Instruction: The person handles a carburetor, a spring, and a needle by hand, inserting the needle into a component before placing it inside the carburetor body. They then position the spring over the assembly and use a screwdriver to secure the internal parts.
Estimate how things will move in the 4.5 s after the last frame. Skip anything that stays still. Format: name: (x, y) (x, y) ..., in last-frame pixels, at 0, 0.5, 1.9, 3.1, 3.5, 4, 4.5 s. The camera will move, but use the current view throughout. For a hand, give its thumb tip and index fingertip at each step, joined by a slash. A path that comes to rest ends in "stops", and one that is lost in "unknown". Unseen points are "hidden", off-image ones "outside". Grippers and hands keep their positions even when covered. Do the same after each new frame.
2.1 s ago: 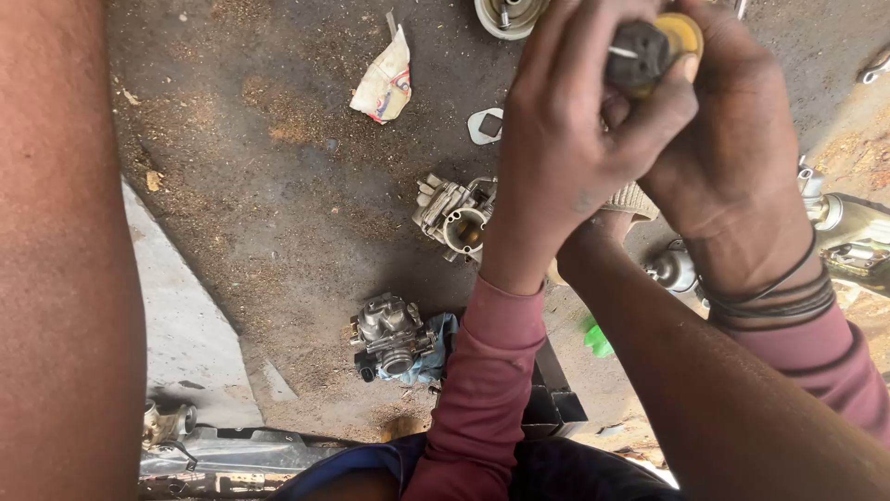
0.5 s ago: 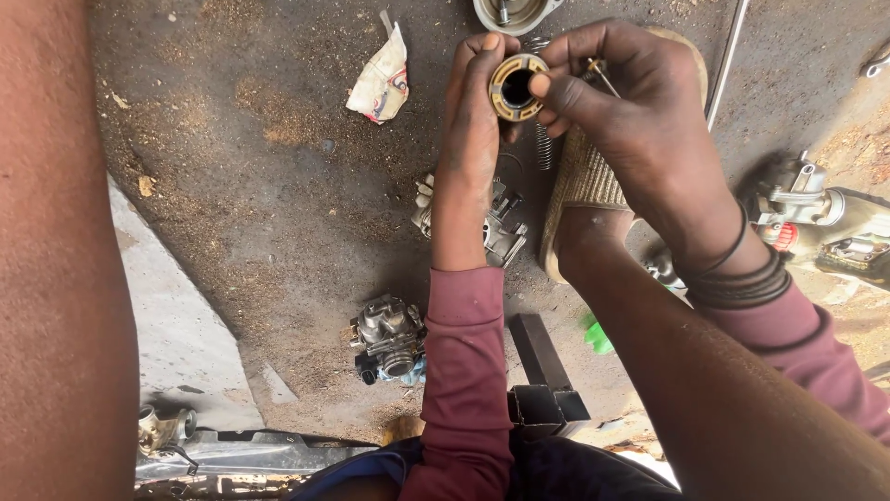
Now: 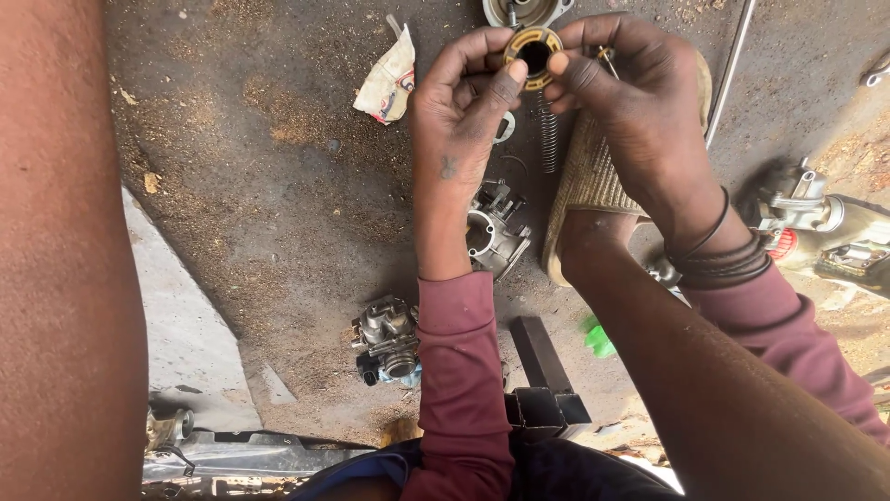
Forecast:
black carburetor slide with yellow ring: (534, 58) (505, 11) (547, 11) stops
metal needle with brass collar: (609, 63) hidden (636, 48) (642, 55) (638, 55) (623, 53) (629, 49)
small coil spring: hidden hidden (615, 30) (594, 51) (513, 42) hidden hidden
small silver retainer clip: hidden hidden (625, 40) (625, 38) (619, 41) (606, 50) (611, 40)
left hand: (520, 70)/(511, 37) (496, 24)/outside (613, 59)/(606, 22) (596, 62)/(580, 47) (517, 54)/(507, 39) (514, 30)/(505, 14) (607, 62)/(598, 40)
right hand: (558, 60)/(556, 44) (630, 33)/(596, 27) outside (651, 35)/(619, 5) (646, 35)/(616, 5) (634, 41)/(601, 15) (642, 33)/(611, 10)

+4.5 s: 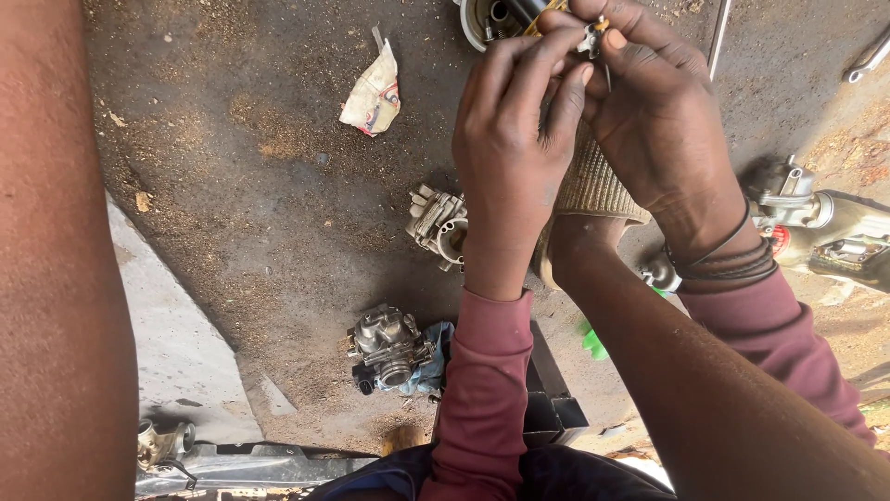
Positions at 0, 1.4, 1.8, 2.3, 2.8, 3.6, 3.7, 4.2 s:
metal needle with brass collar: (605, 53) (572, 63) (565, 39) (549, 48) (528, 51) (494, 55) (488, 56) (508, 54)
small silver retainer clip: (587, 45) (570, 47) (556, 43) (540, 48) hidden hidden hidden hidden
left hand: (584, 66)/(573, 45) (563, 67)/(561, 32) (556, 64)/(548, 44) (537, 66)/(534, 52) (442, 68)/(440, 60) (448, 60)/(448, 50) (466, 62)/(467, 50) (501, 66)/(498, 47)
right hand: (617, 37)/(586, 16) (587, 59)/(560, 34) (574, 62)/(562, 18) (552, 56)/(550, 46) (500, 55)/(499, 45) (498, 71)/(502, 46) (494, 74)/(500, 41) (530, 73)/(529, 61)

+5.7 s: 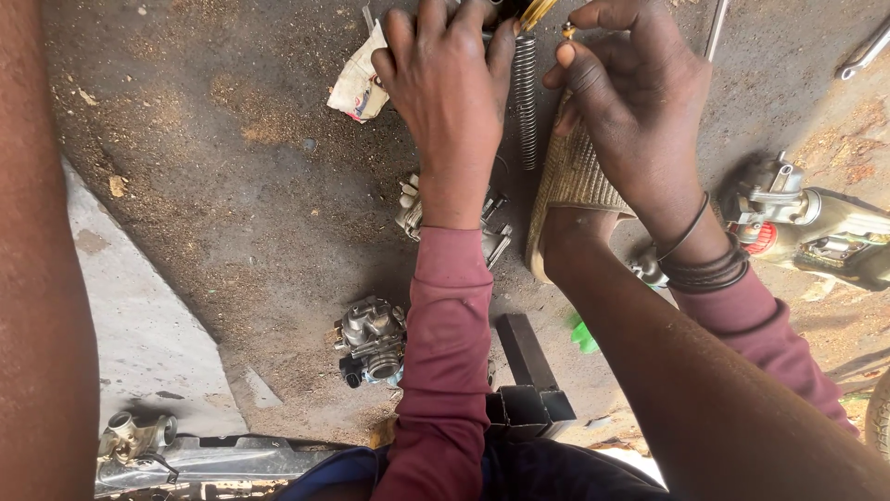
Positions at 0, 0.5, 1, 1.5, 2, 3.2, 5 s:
black carburetor slide with yellow ring: (530, 10) (530, 10) (530, 10) (530, 10) (530, 10) outside (643, 379)
metal needle with brass collar: (569, 32) (579, 39) (589, 33) (589, 32) (611, 30) (610, 43) hidden
left hand: (510, 25)/(488, 16) (482, 0)/(466, 0) (483, 20)/(483, 13) (479, 40)/(482, 23) (476, 40)/(489, 24) (497, 66)/(525, 12) (493, 140)/(496, 173)
right hand: (564, 51)/(581, 21) (578, 58)/(591, 39) (587, 52)/(601, 32) (587, 52)/(600, 22) (611, 50)/(623, 20) (612, 61)/(616, 32) unknown

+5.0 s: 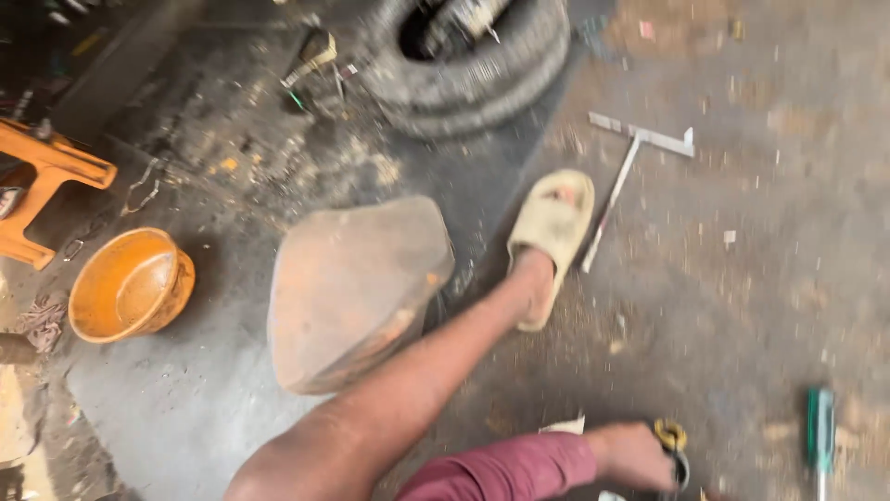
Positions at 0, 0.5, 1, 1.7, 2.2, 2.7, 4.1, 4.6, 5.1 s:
metal needle with brass collar: hidden hidden hidden hidden (610, 322) (632, 272) (601, 191) (602, 183) (612, 191)
left hand: (537, 209)/(544, 234) (510, 354)/(505, 368) (524, 401)/(520, 386) (504, 394)/(509, 395) (392, 241)/(405, 229) (484, 262)/(507, 255) unknown

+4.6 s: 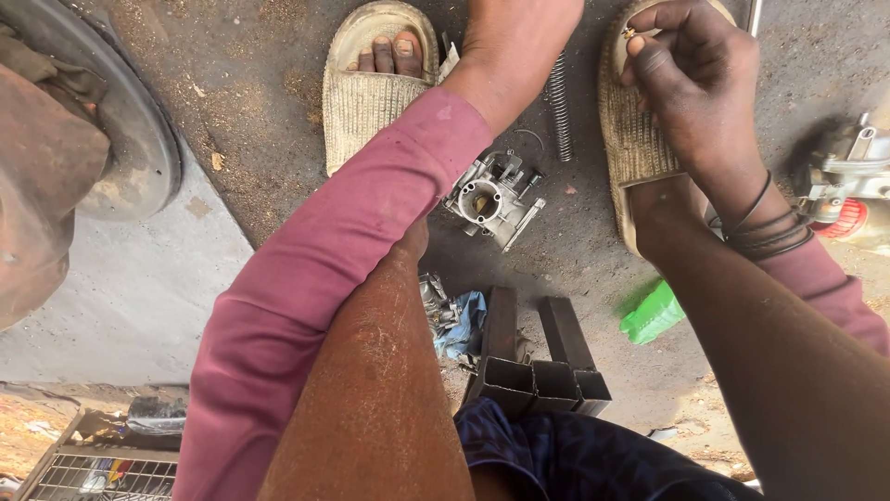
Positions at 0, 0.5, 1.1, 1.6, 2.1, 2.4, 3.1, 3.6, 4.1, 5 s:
metal needle with brass collar: (630, 32) (644, 34) (617, 45) (614, 41) (609, 48) (603, 60) (591, 80) hidden hidden (574, 25)
small coil spring: hidden hidden (599, 40) (598, 34) (596, 43) (594, 57) hidden hidden hidden hidden
left hand: (529, 14)/(540, 19) (546, 10)/(534, 12) (581, 35)/(593, 33) (579, 33)/(593, 31) (584, 39)/(593, 43) (591, 51)/(593, 56) (589, 77)/(594, 82) (580, 61)/(584, 50) (581, 44)/(575, 27) (576, 66)/(589, 36)
right hand: (637, 39)/(634, 40) (653, 40)/(650, 34) (629, 50)/(622, 42) (629, 46)/(622, 39) (623, 52)/(617, 43) (610, 69)/(610, 36) (596, 88)/(611, 54) (606, 74)/(611, 63) (586, 44)/(586, 18) (604, 50)/(610, 37)

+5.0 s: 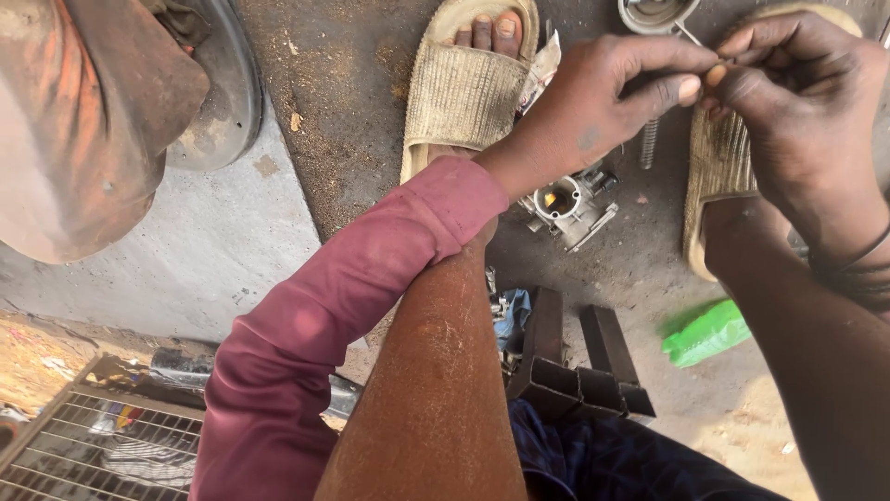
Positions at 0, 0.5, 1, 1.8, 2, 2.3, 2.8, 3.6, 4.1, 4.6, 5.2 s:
metal needle with brass collar: (694, 40) (731, 47) (751, 42) (725, 36) (715, 34) (713, 33) (736, 29) (734, 27) (728, 62) (714, 84) (696, 83)
small coil spring: hidden (725, 68) (754, 63) hidden hidden hidden hidden hidden (730, 66) (717, 87) (713, 94)
right hand: (720, 71)/(731, 58) (737, 77)/(746, 69) (753, 78)/(764, 70) (728, 51)/(731, 47) (716, 41)/(717, 25) (715, 42)/(714, 35) (748, 57)/(761, 65) (748, 49)/(750, 63) (745, 69)/(746, 61) (733, 81)/(738, 74) (732, 93)/(733, 88)

